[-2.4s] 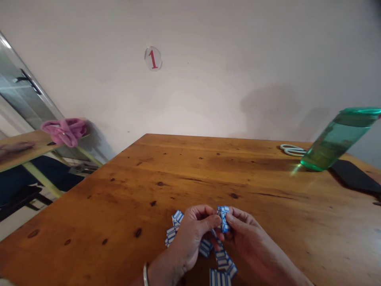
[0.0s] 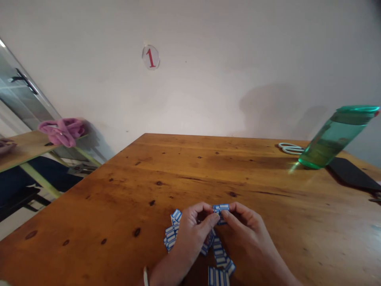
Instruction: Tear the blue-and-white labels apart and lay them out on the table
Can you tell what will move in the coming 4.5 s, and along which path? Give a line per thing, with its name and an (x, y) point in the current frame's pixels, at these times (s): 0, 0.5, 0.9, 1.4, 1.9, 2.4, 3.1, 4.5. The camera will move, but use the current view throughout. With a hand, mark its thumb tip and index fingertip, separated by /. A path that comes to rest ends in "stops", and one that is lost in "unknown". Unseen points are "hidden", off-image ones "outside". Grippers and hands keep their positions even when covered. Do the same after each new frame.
left hand: (220, 213)/(216, 219) (218, 221)/(221, 218) (211, 220)/(213, 216) (208, 234)/(212, 206) (207, 234)/(211, 206) (208, 236)/(211, 207) (209, 233)/(210, 206) (213, 214)/(211, 217)
right hand: (221, 213)/(221, 215) (223, 210)/(225, 216) (229, 217)/(227, 224) (227, 219)/(224, 224) (228, 218)/(225, 224) (230, 218)/(224, 224) (231, 219)/(223, 223) (218, 213)/(220, 222)

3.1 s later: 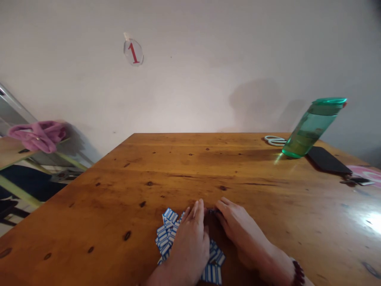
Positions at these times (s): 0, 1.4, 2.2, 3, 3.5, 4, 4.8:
stack of blue-and-white labels: (213, 212) (205, 213) (210, 211) (213, 187) (213, 180) stops
left hand: (201, 228)/(201, 202) (203, 210)/(202, 213) (210, 210)/(207, 220) (186, 194)/(190, 201) (183, 191)/(186, 198) (174, 191)/(178, 197) (185, 205)/(190, 210)
right hand: (221, 212)/(215, 217) (208, 208)/(210, 216) (211, 207)/(217, 215) unknown

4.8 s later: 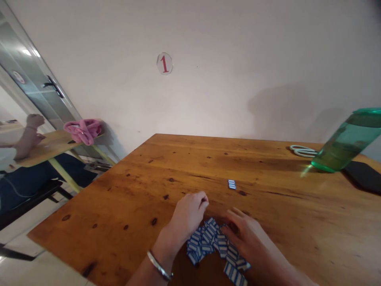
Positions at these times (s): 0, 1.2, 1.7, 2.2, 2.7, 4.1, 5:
stack of blue-and-white labels: hidden (225, 214) (227, 211) (220, 205) (228, 210) (232, 212) (213, 193)
left hand: (206, 202)/(210, 208) (223, 210)/(219, 212) (230, 210)/(226, 213) (225, 202)/(223, 203) (230, 208)/(231, 210) (237, 212)/(237, 213) (213, 192)/(212, 193)
right hand: (225, 226)/(218, 226) (230, 210)/(231, 218) (227, 209)/(228, 219) (234, 206)/(232, 214) (232, 210)/(238, 220) (234, 211)/(241, 220) (225, 229)/(218, 224)

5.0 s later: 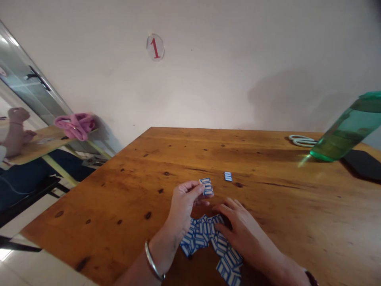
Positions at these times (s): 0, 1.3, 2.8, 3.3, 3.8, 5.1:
stack of blue-and-white labels: (207, 187) (219, 203) (212, 193) (205, 187) stops
left hand: (206, 185)/(206, 186) (223, 201)/(221, 203) (215, 191)/(215, 195) (206, 184)/(207, 187) (204, 183)/(204, 186) (204, 183)/(203, 185)
right hand: (220, 221)/(212, 216) (238, 192)/(239, 200) (228, 202)/(225, 206) (211, 235)/(201, 232) (215, 232)/(206, 219) (218, 211)/(222, 219)

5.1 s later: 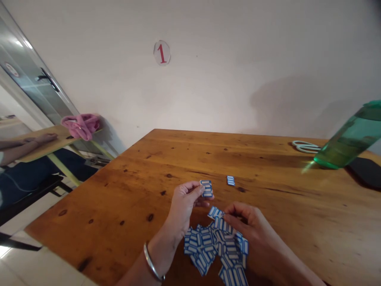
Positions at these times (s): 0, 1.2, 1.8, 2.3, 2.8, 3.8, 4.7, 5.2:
stack of blue-and-white labels: (207, 189) (217, 199) (221, 202) (224, 205) (224, 206) (215, 196) (218, 201) (225, 212)
blue-and-white label piece: (216, 214) (232, 202) (229, 203) hidden hidden hidden hidden hidden
left hand: (207, 186)/(206, 188) (220, 196)/(215, 198) (222, 200)/(217, 203) (225, 203)/(221, 205) (228, 205)/(223, 205) (214, 195)/(213, 198) (218, 199)/(217, 202) (228, 210)/(225, 211)
right hand: (221, 215)/(224, 223) (234, 199)/(233, 208) (230, 201)/(234, 212) (228, 203)/(232, 217) (228, 203)/(232, 217) (238, 234)/(232, 230) (228, 219)/(231, 228) (228, 217)/(230, 222)

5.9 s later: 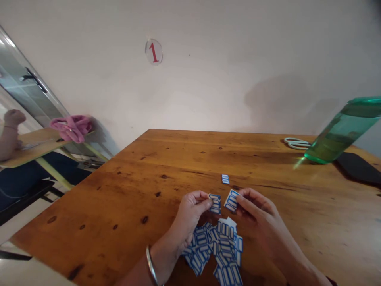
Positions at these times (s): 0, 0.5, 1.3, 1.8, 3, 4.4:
stack of blue-and-white labels: (215, 203) (220, 208) (222, 207) (221, 205) (224, 207) (221, 204)
blue-and-white label piece: (232, 200) (223, 209) hidden hidden hidden hidden
left hand: (219, 200)/(213, 202) (222, 203)/(218, 206) (224, 207)/(220, 209) (225, 208)/(216, 211) (224, 205)/(218, 208) (222, 204)/(221, 208)
right hand: (235, 196)/(238, 202) (224, 203)/(230, 211) (220, 205)/(226, 213) (222, 204)/(226, 211) (225, 206)/(225, 211) (223, 206)/(222, 212)

